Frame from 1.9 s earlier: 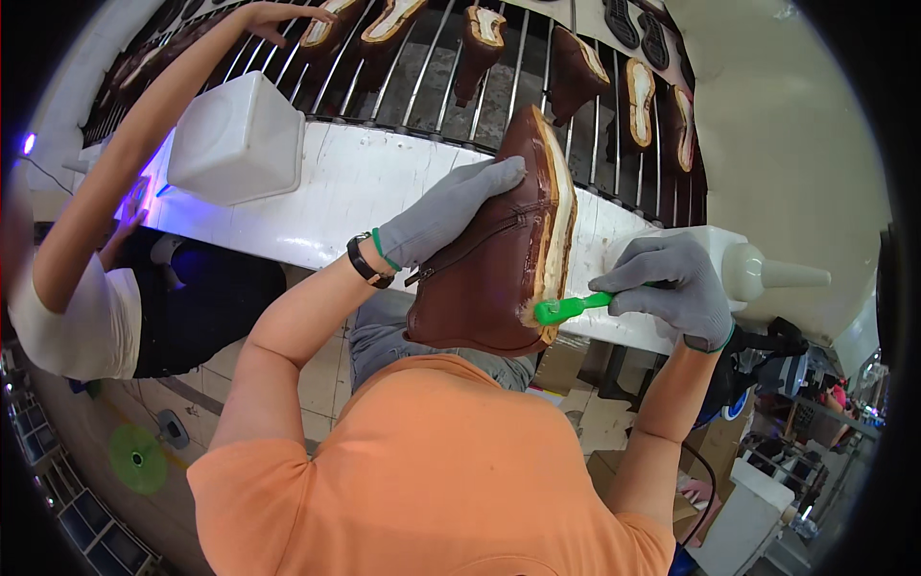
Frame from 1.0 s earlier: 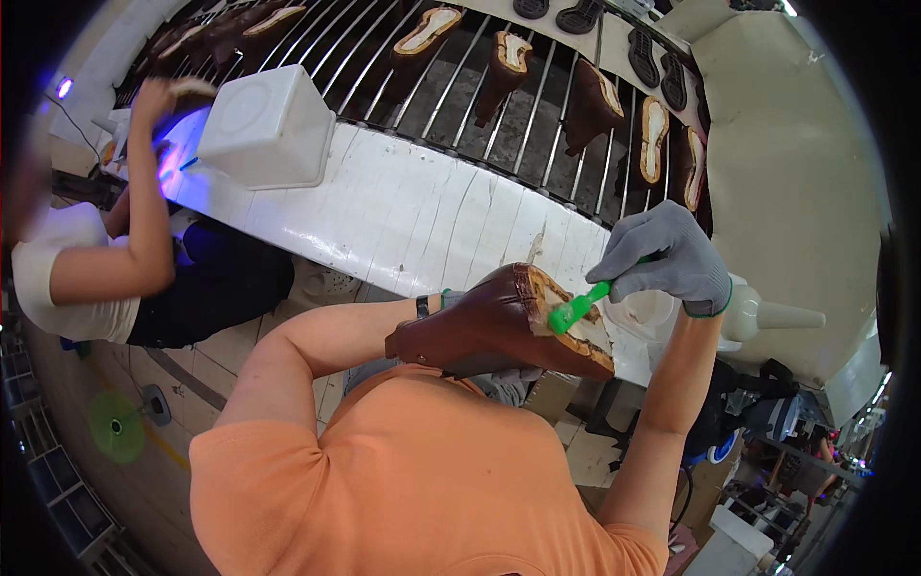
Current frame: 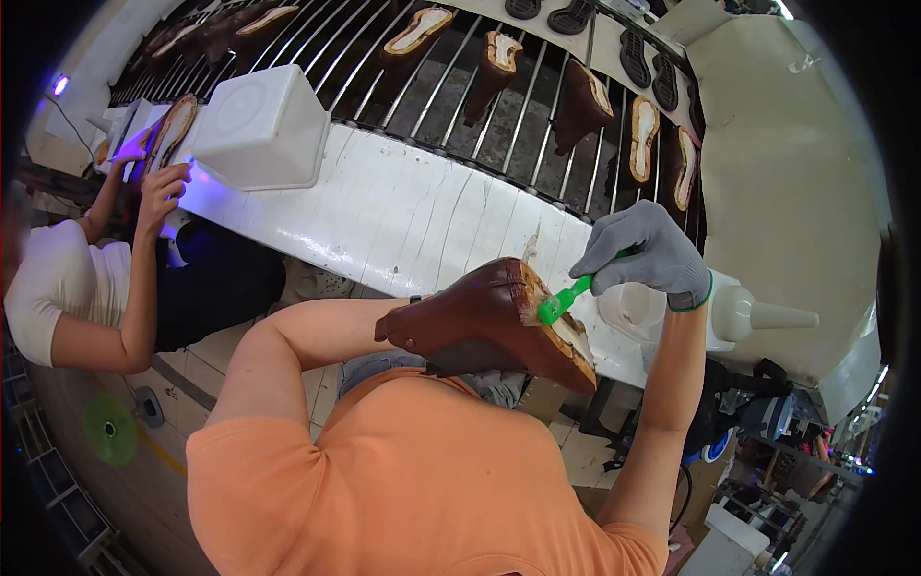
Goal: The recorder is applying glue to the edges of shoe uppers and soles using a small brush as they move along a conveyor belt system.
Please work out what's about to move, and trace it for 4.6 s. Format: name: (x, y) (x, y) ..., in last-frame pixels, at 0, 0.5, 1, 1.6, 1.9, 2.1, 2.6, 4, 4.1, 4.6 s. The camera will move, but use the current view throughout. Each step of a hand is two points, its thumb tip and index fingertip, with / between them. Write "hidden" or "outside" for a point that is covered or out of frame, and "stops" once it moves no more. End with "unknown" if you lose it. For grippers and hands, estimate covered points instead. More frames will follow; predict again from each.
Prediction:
green glue brush: (566, 297) (581, 320) (528, 283) (543, 277) (549, 278) (549, 282) (552, 281) (568, 260) stops
brown leather boot upper: (492, 324) (433, 204) (415, 181) (392, 112) outside (354, 16) (348, 27) stops
brown leather boot upper: (413, 42) (413, 42) (413, 42) (413, 42) (413, 42) (413, 42) (413, 42) (478, 209) stops
left hand: (566, 369)/(560, 338) (439, 175)/(421, 167) (397, 256)/(384, 187) (377, 161)/(348, 122) (375, 29)/(339, 14) (355, 33)/(328, 26) (368, 61)/(325, 70) (547, 237)/(544, 229) stops
right hand: (592, 295)/(578, 271) (582, 309)/(551, 330) (525, 295)/(506, 303) (539, 289)/(520, 293) (546, 291)/(527, 293) (546, 294)/(528, 297) (550, 294)/(530, 298) (573, 270)/(556, 260) stops

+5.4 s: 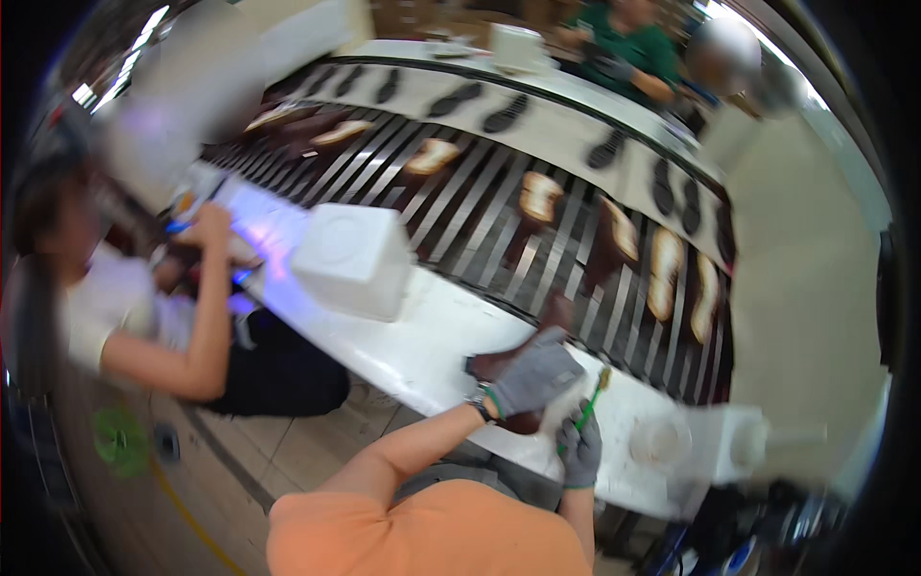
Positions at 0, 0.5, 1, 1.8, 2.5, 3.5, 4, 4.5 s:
green glue brush: (591, 399) (664, 453) (657, 454) (600, 435) (585, 405) (597, 390) (533, 461) (561, 453)
brown leather boot upper: (524, 367) (527, 373) (485, 370) (531, 422) (546, 423) (548, 424) (545, 420) (549, 432)
left hand: (571, 381)/(573, 377) (546, 350)/(525, 339) (506, 396)/(501, 355) (508, 392)/(534, 389) (549, 430)/(537, 408) (549, 426)/(544, 403) (549, 420)/(548, 388) (547, 445)/(576, 398)
right hand: (588, 418)/(583, 400) (653, 477)/(663, 467) (652, 478)/(661, 473) (604, 463)/(603, 444) (591, 433)/(595, 422) (608, 418)/(605, 415) (558, 481)/(563, 464) (582, 473)/(589, 452)

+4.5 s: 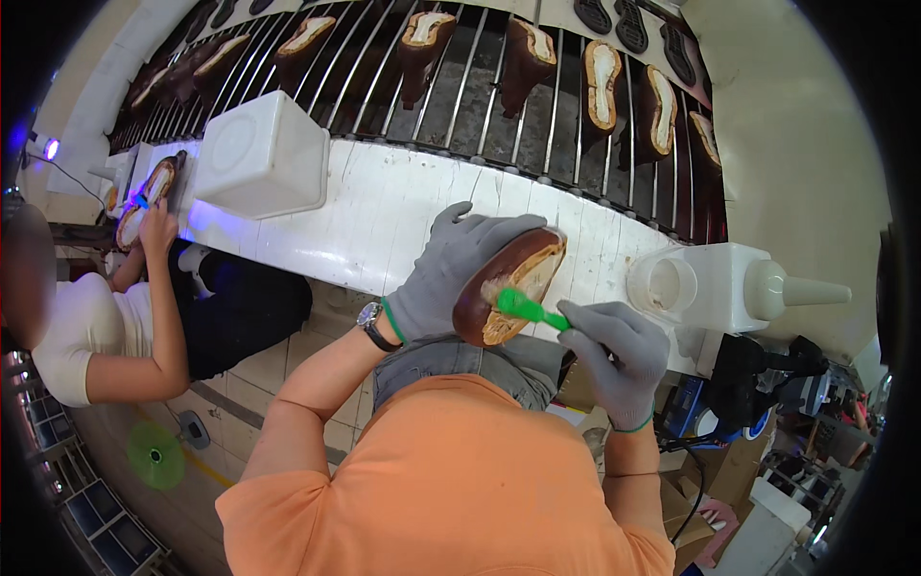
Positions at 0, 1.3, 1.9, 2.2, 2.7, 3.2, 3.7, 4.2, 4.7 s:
green glue brush: (531, 310) (683, 305) (662, 308) (701, 265) (618, 253) (649, 135) (637, 234) (614, 275) (614, 302)
brown leather boot upper: (509, 285) (478, 179) (472, 214) (536, 258) (564, 257) (574, 258) (564, 265) (559, 249) (551, 240)
left hand: (517, 302)/(538, 236) (463, 210)/(478, 174) (445, 177)/(486, 169) (519, 201)/(540, 207) (569, 232)/(567, 199) (582, 268)/(573, 197) (572, 247)/(574, 212) (559, 199)/(563, 187) (546, 178)/(557, 183)
right hand: (565, 334)/(567, 304) (680, 330)/(689, 319) (663, 330)/(654, 319) (685, 302)/(682, 282) (643, 294)/(646, 261) (678, 195)/(677, 166) (673, 263)/(667, 234) (657, 297)/(648, 269) (653, 295)/(642, 273)

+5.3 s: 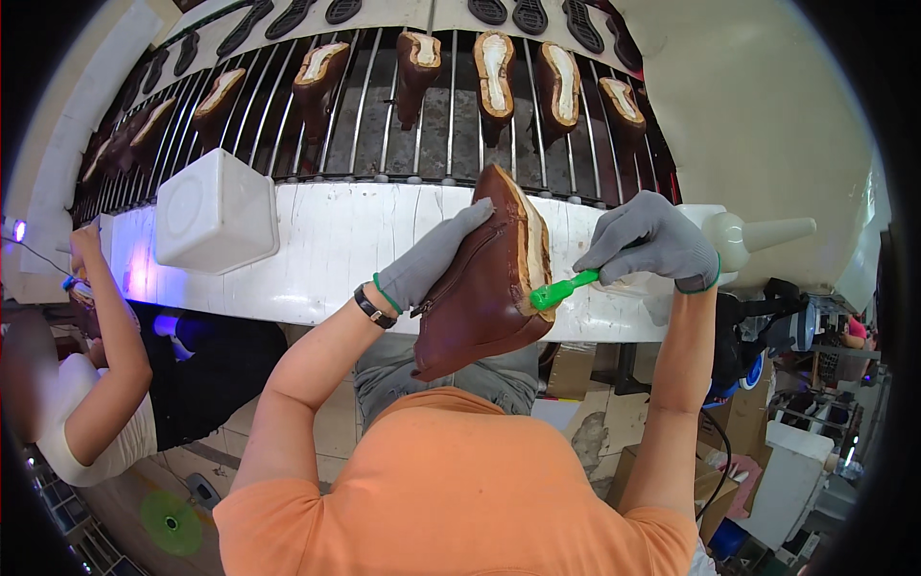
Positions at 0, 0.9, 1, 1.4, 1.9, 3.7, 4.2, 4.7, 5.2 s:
green glue brush: (563, 288) (533, 245) (522, 220) (583, 170) (528, 233) (530, 256) (523, 250) (633, 278) (618, 277)
brown leather boot upper: (486, 281) (483, 310) (480, 301) (442, 261) (404, 220) (249, 96) stops
brown leather boot upper: (417, 69) (417, 69) (417, 69) (417, 69) (417, 69) (417, 69) (375, 51) (463, 213) (475, 220)
left hand: (486, 204)/(512, 225) (535, 306)/(556, 279) (523, 288)/(546, 268) (444, 197)/(470, 197) (398, 304)/(382, 210) (262, 113)/(228, 128) (381, 63)/(356, 58) (439, 284)/(455, 250) (496, 194)/(473, 181)
right hand: (602, 286)/(581, 262) (571, 245)/(551, 224) (566, 227)/(549, 208) (619, 198)/(608, 185) (529, 254)/(509, 249) (534, 270)/(511, 271) (522, 267)/(502, 265) (634, 306)/(641, 295) (626, 298)/(629, 296)

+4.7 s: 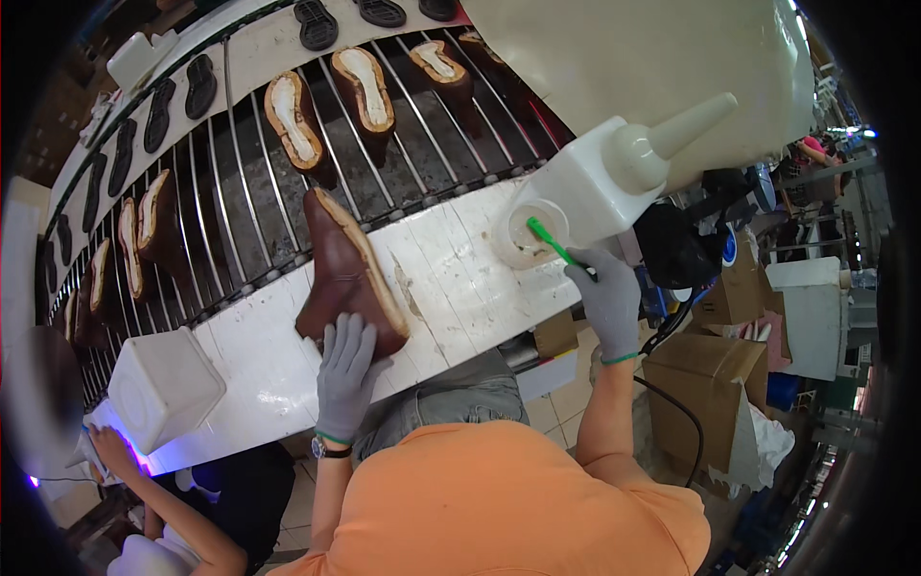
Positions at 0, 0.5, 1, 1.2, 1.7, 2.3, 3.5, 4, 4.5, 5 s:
green glue brush: (553, 242) (539, 245) (527, 230) (452, 341) (441, 298) (448, 298) (417, 386) (366, 250) (345, 192) (549, 233)
brown leather boot upper: (347, 281) (360, 303) (386, 354) (401, 348) (409, 345) (405, 346) (396, 364) (374, 304) (364, 289) (370, 273)
left hand: (365, 352)/(359, 318) (368, 244)/(347, 234) (400, 341)/(355, 311) (420, 340)/(373, 325) (426, 343)/(387, 348) (423, 341)/(387, 341) (426, 364)/(382, 294) (388, 348)/(409, 279) (374, 315)/(406, 247) (339, 261)/(355, 235)
right hand: (566, 271)/(569, 255) (557, 262)/(560, 256) (531, 271)/(513, 261) (489, 352)/(470, 334) (472, 321)/(463, 303) (478, 297)/(471, 291) (461, 382)/(438, 365) (435, 248)/(414, 226) (416, 194)/(401, 172) (568, 256)/(572, 239)

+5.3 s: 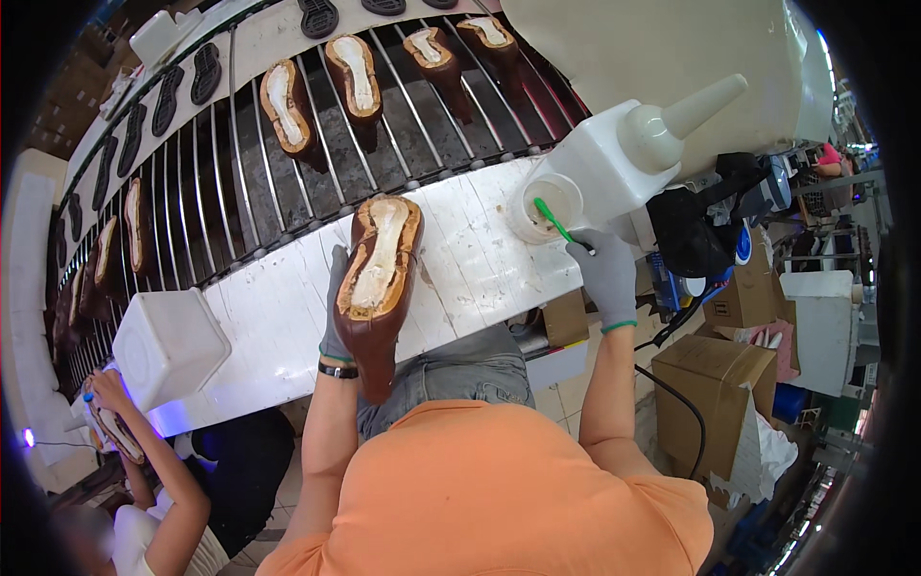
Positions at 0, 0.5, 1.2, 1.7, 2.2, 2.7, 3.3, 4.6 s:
green glue brush: (554, 220) (486, 176) (398, 149) (408, 180) (397, 187) (377, 190) (344, 189) (396, 306)
brown leather boot upper: (377, 281) (410, 263) (402, 271) (387, 264) (375, 252) (363, 255) (339, 271) (379, 346)
left hand: (329, 252)/(383, 239) (368, 222)/(396, 216) (392, 239)/(378, 195) (354, 223)/(369, 195) (326, 213)/(341, 191) (320, 218)/(339, 205) (295, 232)/(299, 213) (409, 309)/(426, 280)
right hand: (572, 244)/(573, 234) (516, 209)/(501, 206) (449, 163)/(435, 149) (456, 176)/(437, 165) (454, 194)/(439, 182) (436, 192)/(426, 182) (394, 190)/(374, 182) (427, 285)/(397, 274)

